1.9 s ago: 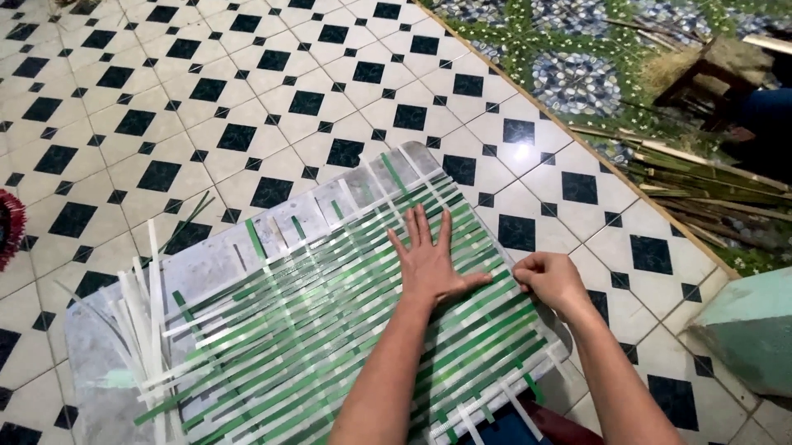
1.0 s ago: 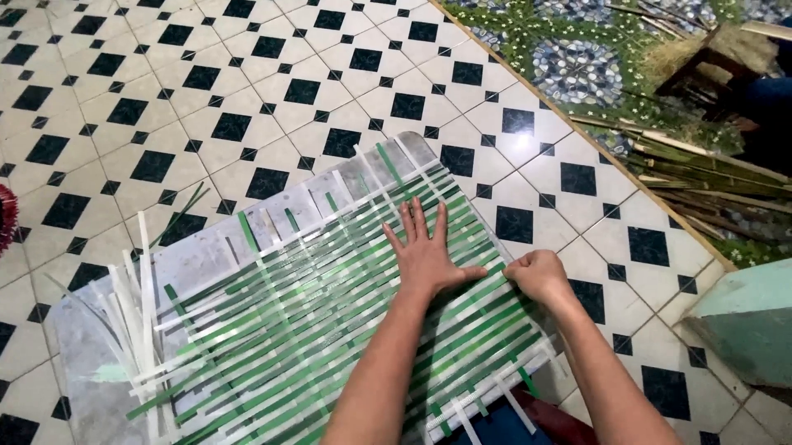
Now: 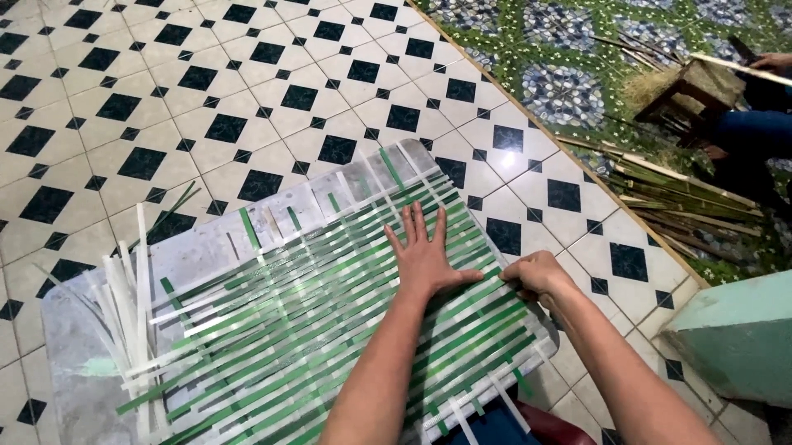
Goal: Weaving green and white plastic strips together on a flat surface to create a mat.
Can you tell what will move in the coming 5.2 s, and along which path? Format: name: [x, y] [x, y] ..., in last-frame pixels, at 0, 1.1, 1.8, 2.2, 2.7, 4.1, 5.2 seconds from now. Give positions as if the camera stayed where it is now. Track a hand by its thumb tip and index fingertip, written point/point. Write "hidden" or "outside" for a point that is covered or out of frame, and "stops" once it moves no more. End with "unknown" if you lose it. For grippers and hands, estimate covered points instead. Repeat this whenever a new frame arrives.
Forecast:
green and white woven strip mat: [344, 314] [344, 314] [344, 314] [345, 316] [353, 316] [370, 307] [370, 303]
left hand: [490, 274]/[442, 207] [488, 275]/[441, 207] [491, 275]/[442, 207] [491, 276]/[443, 207] [496, 275]/[447, 206] [491, 293]/[437, 232] [493, 294]/[433, 228]
right hand: [505, 277]/[507, 276] [507, 277]/[505, 273] [509, 276]/[523, 258] [511, 273]/[521, 259] [521, 270]/[520, 267] [514, 282]/[513, 274] [521, 279]/[511, 275]

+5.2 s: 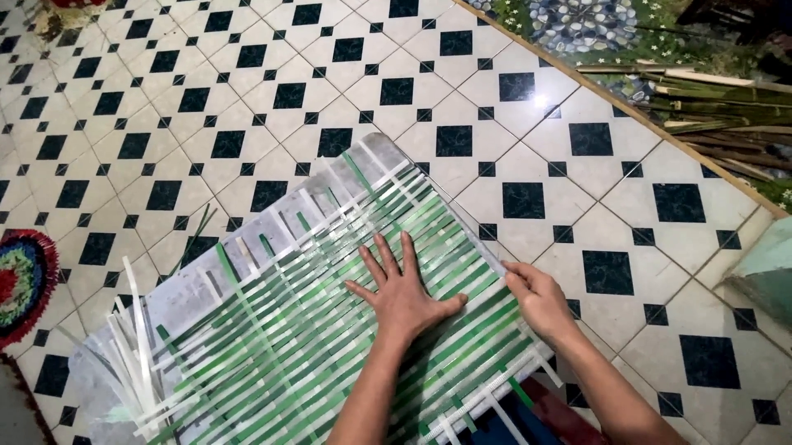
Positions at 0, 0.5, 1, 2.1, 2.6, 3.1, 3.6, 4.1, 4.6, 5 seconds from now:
left hand: [471, 298]/[402, 232] [473, 297]/[403, 232] [479, 299]/[404, 231] [486, 310]/[408, 232] [485, 311]/[408, 231] [487, 313]/[409, 231] [487, 314]/[409, 231] [495, 316]/[418, 234] [495, 313]/[423, 241] [492, 311]/[428, 246]
right hand: [507, 272]/[501, 265] [501, 274]/[501, 265] [501, 283]/[500, 265] [502, 286]/[503, 262] [507, 296]/[506, 259] [503, 289]/[505, 261] [503, 296]/[502, 263] [507, 300]/[505, 263] [504, 300]/[508, 265] [508, 304]/[510, 265]

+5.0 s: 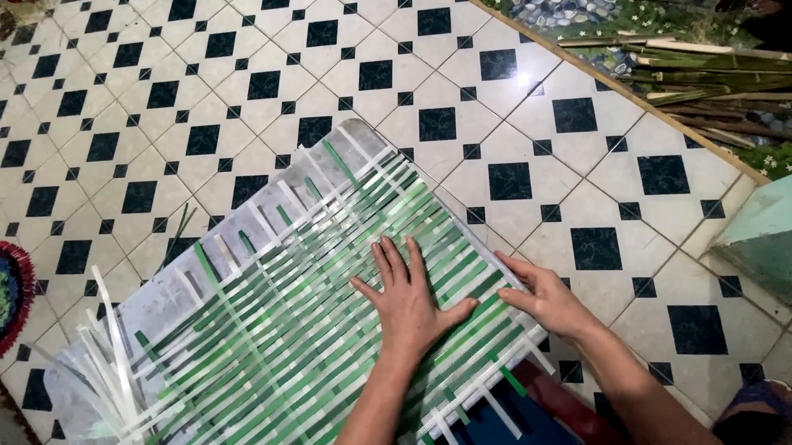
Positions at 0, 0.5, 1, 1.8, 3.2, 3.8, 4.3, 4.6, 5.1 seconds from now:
left hand: [479, 300]/[410, 236] [484, 309]/[413, 235] [493, 318]/[416, 234] [492, 325]/[416, 234] [498, 330]/[420, 235] [496, 331]/[420, 235] [497, 330]/[420, 235] [493, 329]/[418, 234] [490, 329]/[417, 234]
right hand: [496, 292]/[496, 250] [508, 296]/[498, 253] [502, 302]/[499, 252] [518, 295]/[503, 253] [500, 303]/[498, 255] [510, 299]/[497, 253] [505, 309]/[491, 258] [494, 324]/[492, 260] [491, 323]/[490, 260]

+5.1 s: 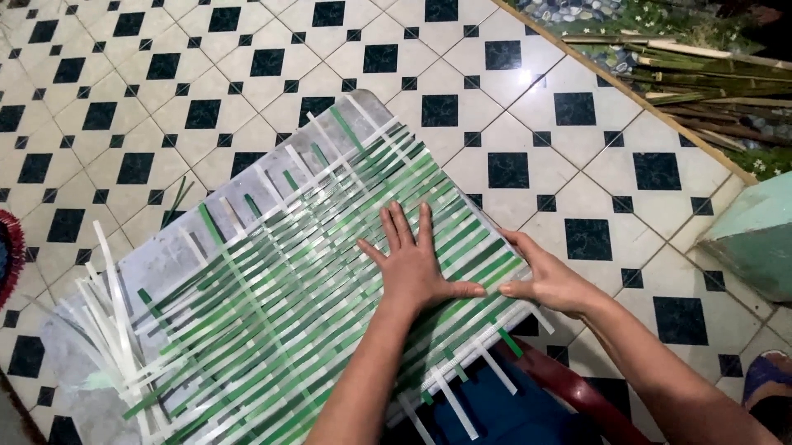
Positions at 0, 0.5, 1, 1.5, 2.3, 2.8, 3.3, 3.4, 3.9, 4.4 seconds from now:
green and white woven strip mat: [337, 283] [338, 285] [338, 287] [340, 293] [324, 291] [317, 295] stops
white plastic strip: [457, 197] [454, 197] [456, 202] [456, 201] [437, 201] stops
right hand: [491, 289]/[492, 232] [520, 296]/[546, 260] [526, 321]/[529, 329] [482, 210]/[471, 202] [421, 171]/[424, 166] [432, 161]/[429, 163] [438, 185]/[437, 200] [436, 187]/[435, 200] [456, 211]/[458, 211] [457, 213]/[454, 219]

